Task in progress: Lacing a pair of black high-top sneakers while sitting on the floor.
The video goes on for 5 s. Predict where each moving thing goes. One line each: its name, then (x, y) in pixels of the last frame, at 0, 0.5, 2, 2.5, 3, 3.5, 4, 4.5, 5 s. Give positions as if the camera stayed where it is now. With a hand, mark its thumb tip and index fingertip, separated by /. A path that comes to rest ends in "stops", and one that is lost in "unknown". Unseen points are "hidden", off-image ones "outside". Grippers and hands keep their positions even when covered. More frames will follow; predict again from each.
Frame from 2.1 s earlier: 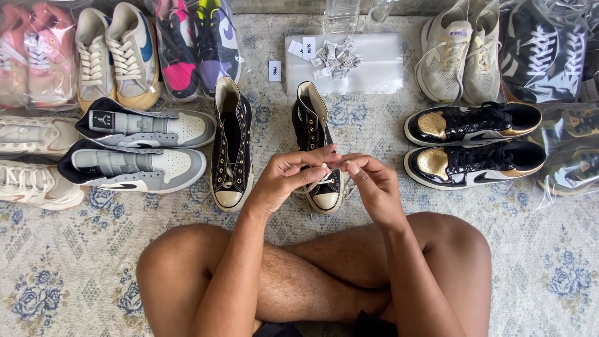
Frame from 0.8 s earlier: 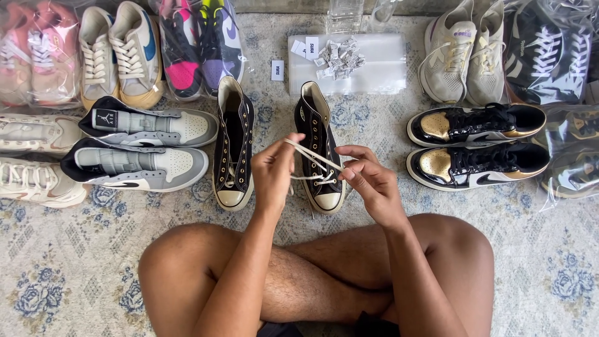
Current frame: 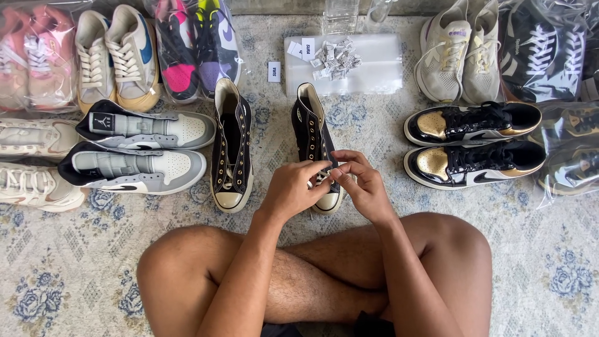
white shoelace: (322, 175) (319, 175) (324, 170) (311, 162) (319, 145) (319, 152) (329, 164) (326, 173) (320, 182)
left hand: (330, 180)/(331, 164) (321, 176)/(326, 161) (317, 165)/(327, 158) (280, 146)/(285, 136) (286, 145)/(290, 136) (295, 145)/(299, 135) (314, 161)/(321, 151) (300, 150)/(304, 149) (315, 190)/(308, 187)
right hand: (335, 173)/(331, 179) (334, 173)/(330, 179) (335, 170)/(331, 180) (333, 171)/(336, 180) (391, 156)/(380, 159) (419, 156)/(416, 170) (349, 174)/(348, 186) (381, 166)/(379, 182) (324, 182)/(329, 179)

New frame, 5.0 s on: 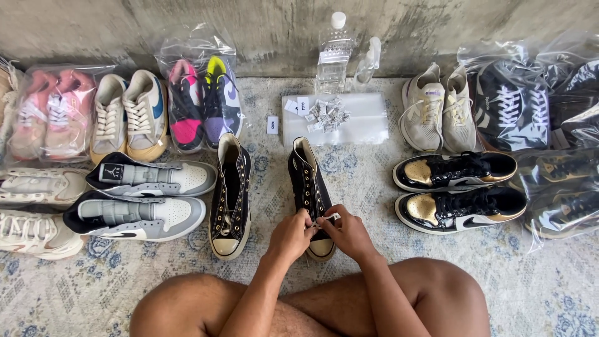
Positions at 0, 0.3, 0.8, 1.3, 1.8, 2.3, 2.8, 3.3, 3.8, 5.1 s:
left hand: (314, 230)/(307, 227) (311, 230)/(308, 228) (306, 223)/(304, 225) (304, 224)/(305, 225) (316, 212)/(299, 211) (301, 207)/(296, 207) (299, 205)/(294, 207) (298, 204)/(296, 206) (300, 205)/(297, 202) (314, 221)/(308, 230)
right hand: (322, 222)/(327, 219) (321, 221)/(326, 220) (335, 222)/(337, 228) (336, 222)/(345, 228) (321, 213)/(337, 201) (325, 213)/(328, 198) (320, 216)/(311, 198) (315, 218)/(300, 188) (314, 212)/(305, 181) (322, 219)/(334, 225)

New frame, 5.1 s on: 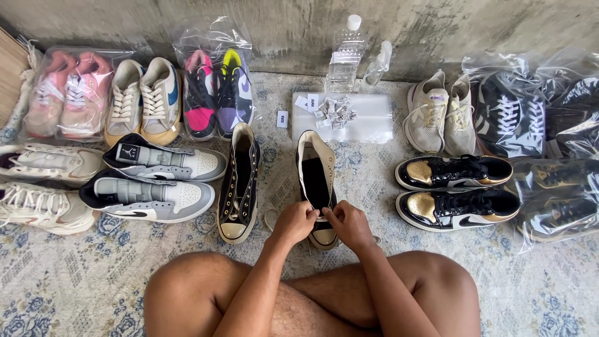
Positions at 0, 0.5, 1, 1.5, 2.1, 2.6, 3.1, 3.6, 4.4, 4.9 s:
left hand: (317, 214)/(310, 222) (325, 236)/(325, 237) (297, 257)/(291, 255) (324, 222)/(311, 228) (309, 210)/(307, 211) (323, 214)/(325, 214) (329, 214)/(329, 213) (330, 223)/(328, 219) (320, 208)/(319, 207) (339, 240)/(337, 240)
right hand: (324, 212)/(336, 219) (331, 209)/(327, 216) (331, 210)/(331, 215) (340, 206)/(341, 214) (346, 197)/(342, 204) (327, 207)/(325, 213) (328, 209)/(329, 218) (328, 215)/(329, 223) (335, 203)/(336, 205) (335, 225)/(334, 237)

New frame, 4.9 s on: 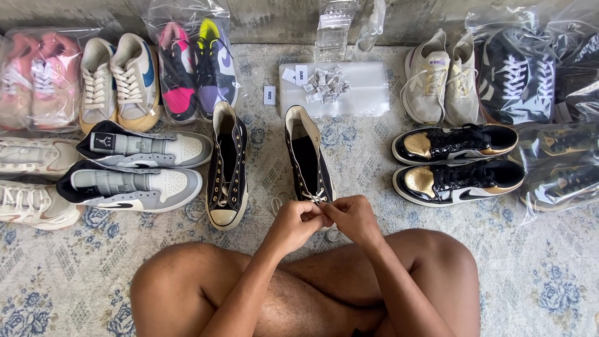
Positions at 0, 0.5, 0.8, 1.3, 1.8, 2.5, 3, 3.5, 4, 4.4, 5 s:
white shoelace: (318, 200) (313, 199) (313, 200) (314, 197) (317, 198) (330, 195) (318, 193) (306, 187) (288, 172) (278, 179) (303, 182)
left hand: (330, 222)/(328, 222) (297, 196)/(299, 189) (311, 200)/(313, 183) (324, 194)/(305, 200) (320, 198)/(310, 202) (333, 218)/(339, 222) (308, 182)/(313, 193) (284, 167)/(290, 169) (222, 161)/(236, 135) (230, 167)/(249, 138) (265, 178)/(298, 144)
right hand: (326, 206)/(325, 219) (328, 202)/(324, 211) (325, 198)/(321, 208) (320, 197)/(317, 206) (317, 198)/(315, 208) (336, 184)/(326, 180) (333, 195)/(327, 180) (320, 205)/(314, 190) (342, 196)/(341, 211) (293, 223)/(292, 201) (307, 205)/(309, 195)

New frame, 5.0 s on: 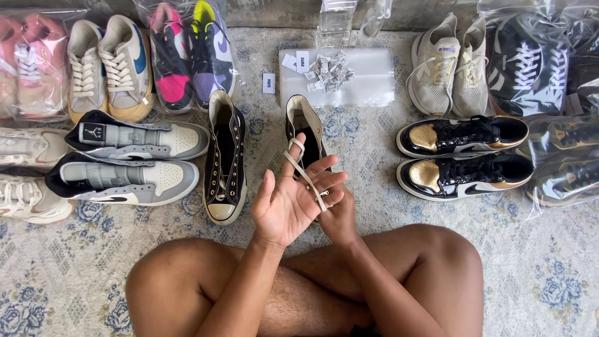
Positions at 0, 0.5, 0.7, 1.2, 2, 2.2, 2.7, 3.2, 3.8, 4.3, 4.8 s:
white shoelace: (305, 175) (319, 184) (320, 184) (316, 183) (300, 169) (298, 173) (336, 166) (338, 163) (333, 174) (335, 166) (335, 165)
left hand: (265, 171)/(300, 135) (279, 179)/(336, 152) (273, 177)/(336, 156) (266, 168)/(321, 145) (212, 149)/(259, 134) (218, 145)/(254, 139) (310, 171)/(322, 174) (339, 210)/(338, 222) (296, 195)/(301, 203) (326, 200)/(322, 181) (344, 205)/(347, 215)
right hand: (309, 198)/(310, 188) (317, 199)/(323, 178) (319, 196)/(332, 175) (326, 191)/(327, 191) (349, 180)/(347, 199) (343, 183)/(341, 202) (384, 167)/(356, 145) (381, 162)/(365, 140) (388, 161)/(375, 140) (381, 163)/(367, 142) (376, 165)/(359, 142)

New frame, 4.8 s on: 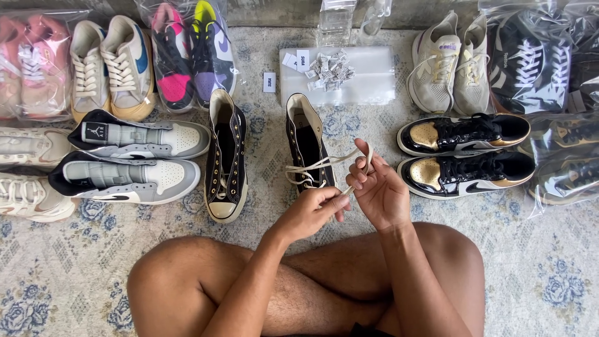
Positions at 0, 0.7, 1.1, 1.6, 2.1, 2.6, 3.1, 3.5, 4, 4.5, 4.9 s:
white shoelace: (335, 162) (330, 173) (324, 174) (317, 168) (319, 167) stops
left hand: (345, 202)/(347, 212) (296, 193)/(301, 193) (294, 181)/(295, 175) (312, 195)/(318, 188) (310, 188)/(309, 178) (311, 183)/(314, 174) (310, 182)/(313, 165) (309, 181)/(312, 170) (310, 182)/(311, 174) (308, 178)/(308, 171) (313, 172)/(311, 161)
right hand: (377, 162)/(360, 139) (382, 159)/(369, 137) (374, 160)/(359, 149) (315, 185)/(308, 177) (319, 183)/(315, 181) (322, 180)/(319, 181) (321, 182)/(318, 181) (322, 179)/(319, 180) (318, 184)/(315, 183) (319, 187)/(313, 188) (320, 186)/(313, 191)

